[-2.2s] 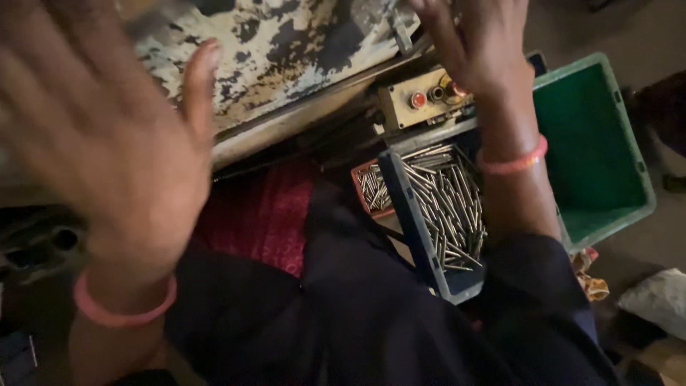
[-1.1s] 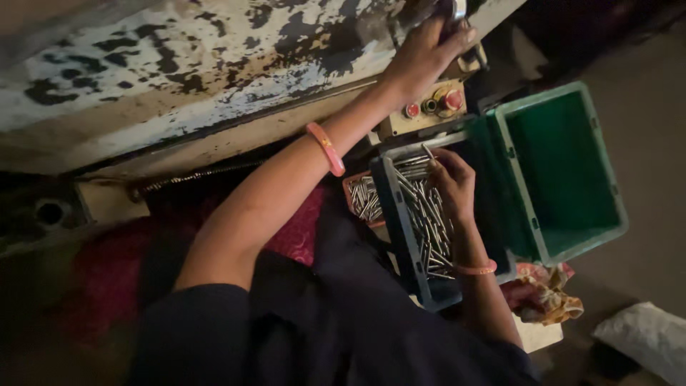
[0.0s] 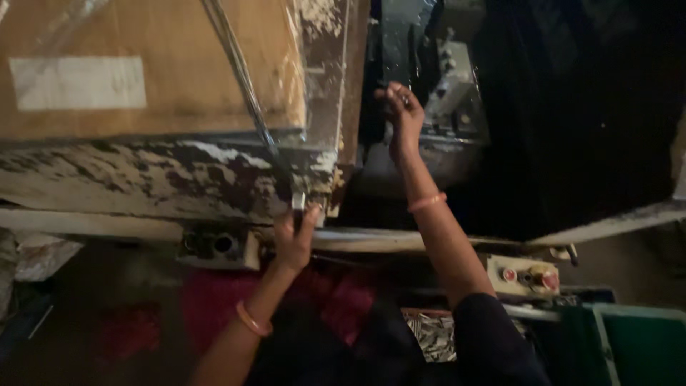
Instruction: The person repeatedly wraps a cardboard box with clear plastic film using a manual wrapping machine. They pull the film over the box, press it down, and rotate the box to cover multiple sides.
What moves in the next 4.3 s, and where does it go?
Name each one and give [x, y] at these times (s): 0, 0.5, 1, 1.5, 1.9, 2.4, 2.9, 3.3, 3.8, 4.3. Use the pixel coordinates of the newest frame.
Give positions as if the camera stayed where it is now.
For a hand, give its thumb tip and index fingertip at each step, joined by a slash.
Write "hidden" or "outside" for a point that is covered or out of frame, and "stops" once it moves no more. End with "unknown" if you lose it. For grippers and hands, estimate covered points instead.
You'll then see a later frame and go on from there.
sliding machine door covered with cardboard and plastic film: [150, 102] [160, 60] stops
small steel pin: [387, 87] [383, 53] [380, 22] [381, 22] hidden hidden hidden hidden hidden [377, 15]
left hand: [313, 210]/[312, 222] [320, 221]/[321, 220] [319, 222]/[320, 225] [319, 225]/[323, 222] [322, 229]/[324, 228] [243, 235]/[227, 226] [201, 257]/[198, 262] [186, 252]/[195, 259] [197, 246]/[185, 246] [282, 233]/[275, 217]
right hand: [390, 95]/[391, 87] [381, 24]/[383, 13] [398, 24]/[391, 19] [393, 15]/[387, 20] [395, 16]/[384, 27] [393, 30]/[381, 32] [387, 23]/[377, 25] [380, 20]/[377, 17] [382, 14]/[381, 28] [390, 36]/[376, 58]

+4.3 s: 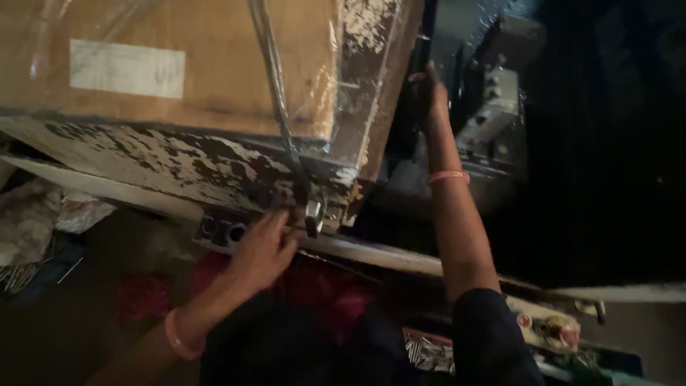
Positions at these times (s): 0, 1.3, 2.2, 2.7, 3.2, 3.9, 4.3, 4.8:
sliding machine door covered with cardboard and plastic film: [177, 91] [382, 181] [430, 162] [461, 125] stops
left hand: [290, 236]/[286, 218] [495, 283]/[483, 226] [548, 281]/[593, 247] [460, 143]/[444, 72] [452, 148]/[437, 82] stops
right hand: [433, 60]/[416, 79] [581, 338]/[572, 326] [559, 306]/[559, 286] [612, 153]/[639, 123] [584, 127]/[626, 79] stops

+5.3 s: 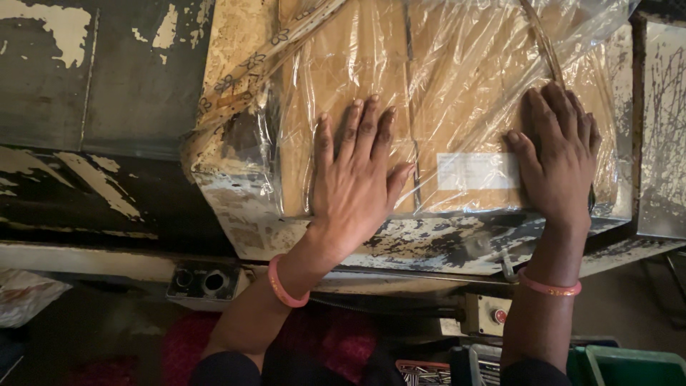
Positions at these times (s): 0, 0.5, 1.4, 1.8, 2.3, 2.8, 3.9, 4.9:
left hand: [409, 165]/[383, 109] [411, 164]/[388, 111] [409, 165]/[390, 112] [410, 166]/[389, 112] [409, 166]/[388, 112] [408, 165]/[388, 112] [403, 162]/[383, 111] [394, 183]/[384, 136]

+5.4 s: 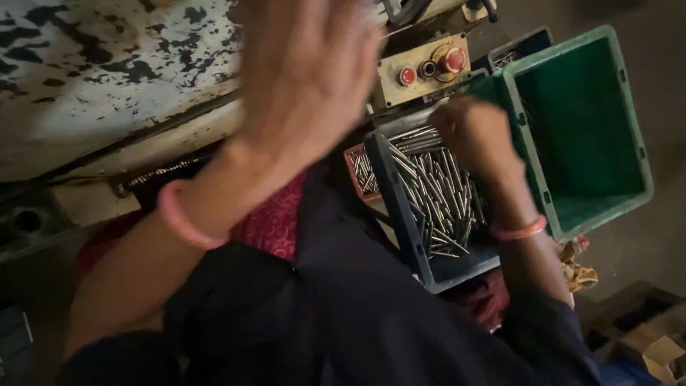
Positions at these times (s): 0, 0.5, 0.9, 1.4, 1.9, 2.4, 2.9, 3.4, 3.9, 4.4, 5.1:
sliding machine door covered with cardboard and plastic film: [161, 64] [161, 64] [50, 133] outside outside outside stops
small steel pin: hidden hidden [418, 138] [361, 107] outside outside outside outside hidden hidden hidden
left hand: [370, 39]/outside outside/[426, 6] outside [162, 106]/[136, 78] [62, 152]/[63, 136] [103, 152]/[110, 142] [107, 157]/[116, 146] [121, 167]/[131, 156] [61, 170]/[37, 172] [78, 234]/[83, 242] [51, 222]/[53, 233]
right hand: [436, 119]/[434, 118] [397, 160]/[407, 154] [418, 155]/[416, 153] [376, 99]/[376, 94] outside outside outside outside outside outside outside

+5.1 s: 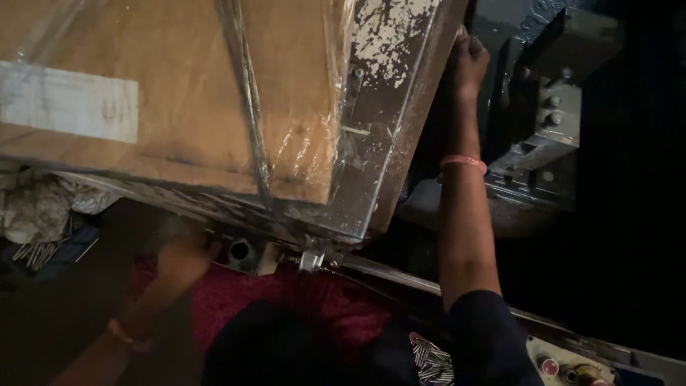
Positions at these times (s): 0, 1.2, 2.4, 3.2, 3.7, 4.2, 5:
sliding machine door covered with cardboard and plastic film: [166, 107] [283, 186] [427, 194] [491, 185] stops
left hand: [218, 240]/[208, 245] [334, 287]/[295, 244] [589, 331]/[622, 294] [452, 198]/[430, 121] [451, 219]/[426, 139] stops
right hand: [463, 30]/[454, 44] outside [542, 335]/[546, 323] [659, 224]/outside [631, 201]/outside [636, 201]/outside [632, 207]/outside

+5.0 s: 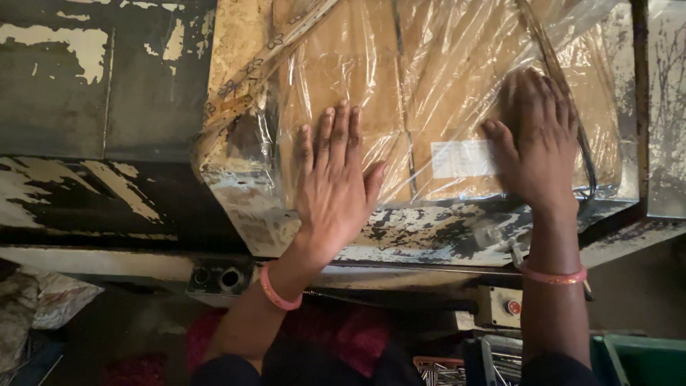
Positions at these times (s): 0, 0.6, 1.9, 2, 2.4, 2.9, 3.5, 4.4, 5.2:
left hand: [383, 161]/[349, 109] [383, 162]/[346, 112] [383, 164]/[347, 116] [383, 164]/[348, 114] [382, 164]/[347, 114] [383, 164]/[347, 115] [380, 164]/[346, 116] [384, 161]/[350, 109] [369, 158]/[341, 115]
right hand: [489, 121]/[523, 73] [490, 120]/[521, 74] [489, 121]/[518, 75] [489, 120]/[517, 75] [486, 120]/[514, 74] [486, 121]/[515, 75] [488, 120]/[516, 75] [489, 121]/[518, 75] [508, 155]/[509, 154]

